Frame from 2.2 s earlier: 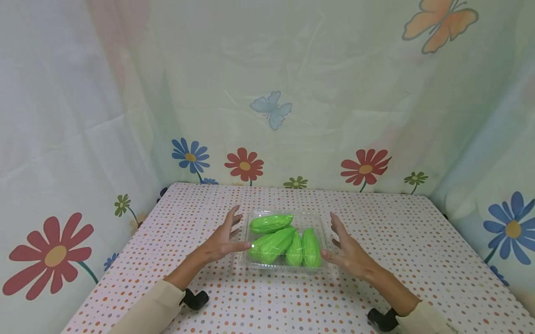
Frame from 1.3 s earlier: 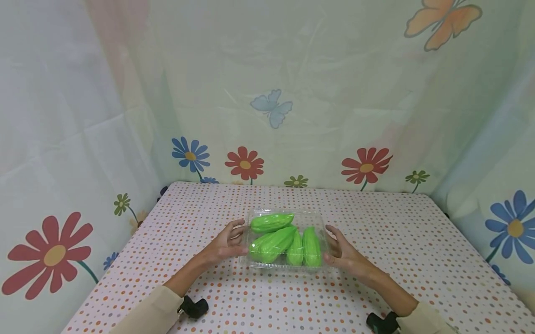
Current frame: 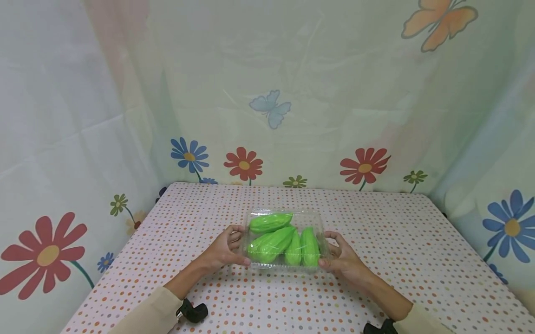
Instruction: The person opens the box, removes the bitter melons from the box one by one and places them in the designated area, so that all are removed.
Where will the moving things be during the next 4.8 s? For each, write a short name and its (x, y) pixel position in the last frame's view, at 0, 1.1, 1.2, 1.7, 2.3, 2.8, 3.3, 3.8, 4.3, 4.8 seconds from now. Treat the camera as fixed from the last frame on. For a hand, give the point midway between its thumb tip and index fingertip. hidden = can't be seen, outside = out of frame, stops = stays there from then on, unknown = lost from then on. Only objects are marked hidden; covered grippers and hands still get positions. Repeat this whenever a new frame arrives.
left hand: (260, 244) (260, 254) (260, 256) (257, 261) (256, 259) (257, 247) (249, 219) (257, 217) (263, 216) (263, 216)
right hand: (330, 246) (331, 254) (331, 255) (334, 263) (334, 264) (337, 243) (337, 229) (332, 211) (338, 195) (339, 185)

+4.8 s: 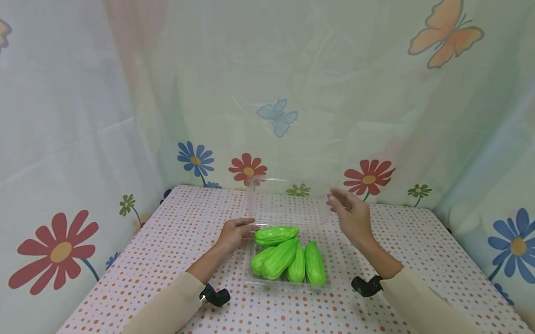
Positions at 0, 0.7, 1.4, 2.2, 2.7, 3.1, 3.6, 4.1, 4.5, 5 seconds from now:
clear plastic clamshell box: (288, 243) (287, 244) (286, 246) (287, 248) (287, 249) (287, 249) (287, 249) (286, 249) (281, 248) (277, 248)
green bitter melon: (280, 259) (280, 259) (280, 259) (280, 259) (280, 259) (280, 259) (280, 259) (280, 259) (280, 259) (262, 271)
left hand: (265, 222) (264, 225) (263, 226) (262, 230) (262, 230) (262, 231) (262, 230) (261, 229) (257, 228) (253, 228)
right hand: (342, 194) (338, 200) (334, 209) (332, 217) (331, 220) (332, 219) (329, 217) (318, 221) (297, 236) (282, 242)

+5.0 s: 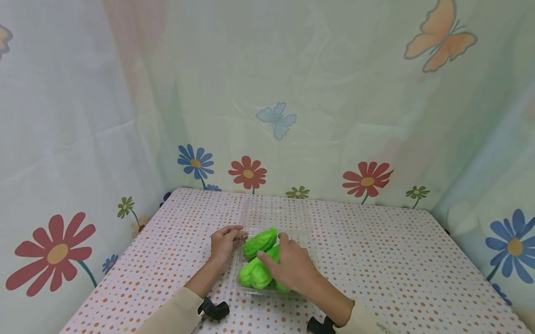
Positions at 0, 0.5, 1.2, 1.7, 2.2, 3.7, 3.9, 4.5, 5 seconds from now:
green bitter melon: (266, 268) (265, 269) (267, 269) (274, 265) (280, 262) (301, 229) (306, 228) (322, 225) (326, 230)
right hand: (283, 243) (278, 254) (280, 251) (284, 253) (288, 249) (310, 217) (316, 214) (333, 212) (339, 216)

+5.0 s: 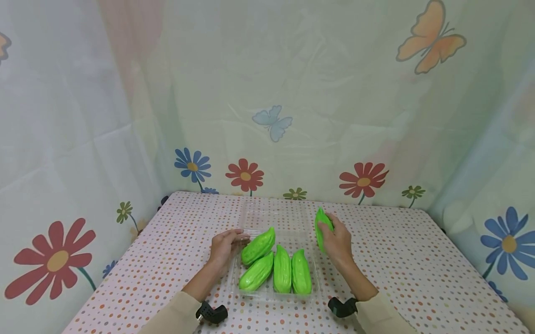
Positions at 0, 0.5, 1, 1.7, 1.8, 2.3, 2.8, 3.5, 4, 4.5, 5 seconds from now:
green bitter melon: (324, 231) (321, 241) (320, 246) stops
right hand: (336, 216) (333, 226) (331, 230) (332, 231) (333, 231) (333, 227) (326, 219) (307, 222) (296, 223) (287, 222) (277, 231)

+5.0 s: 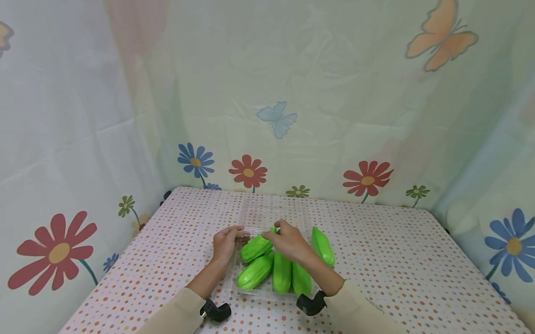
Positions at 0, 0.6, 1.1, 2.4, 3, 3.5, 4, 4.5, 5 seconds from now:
green bitter melon: (257, 246) (254, 243) (249, 243) (247, 246) (250, 239) (252, 239) (254, 239) (255, 238) (266, 238)
right hand: (280, 229) (269, 225) (258, 231) (253, 237) (259, 227) (262, 220) (265, 217) (262, 220) (271, 219)

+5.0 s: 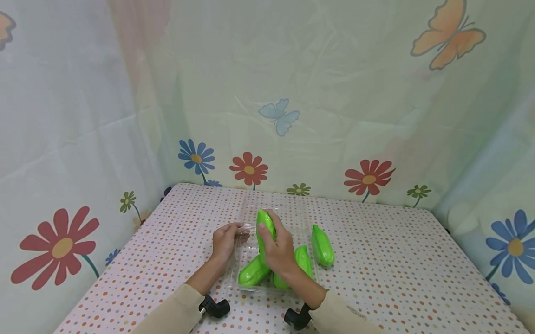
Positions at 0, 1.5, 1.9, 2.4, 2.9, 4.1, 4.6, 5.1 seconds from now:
green bitter melon: (266, 236) (313, 222) (327, 217) (338, 219) (343, 224) (340, 242) stops
right hand: (272, 217) (322, 200) (336, 195) (349, 198) (356, 203) (347, 224) stops

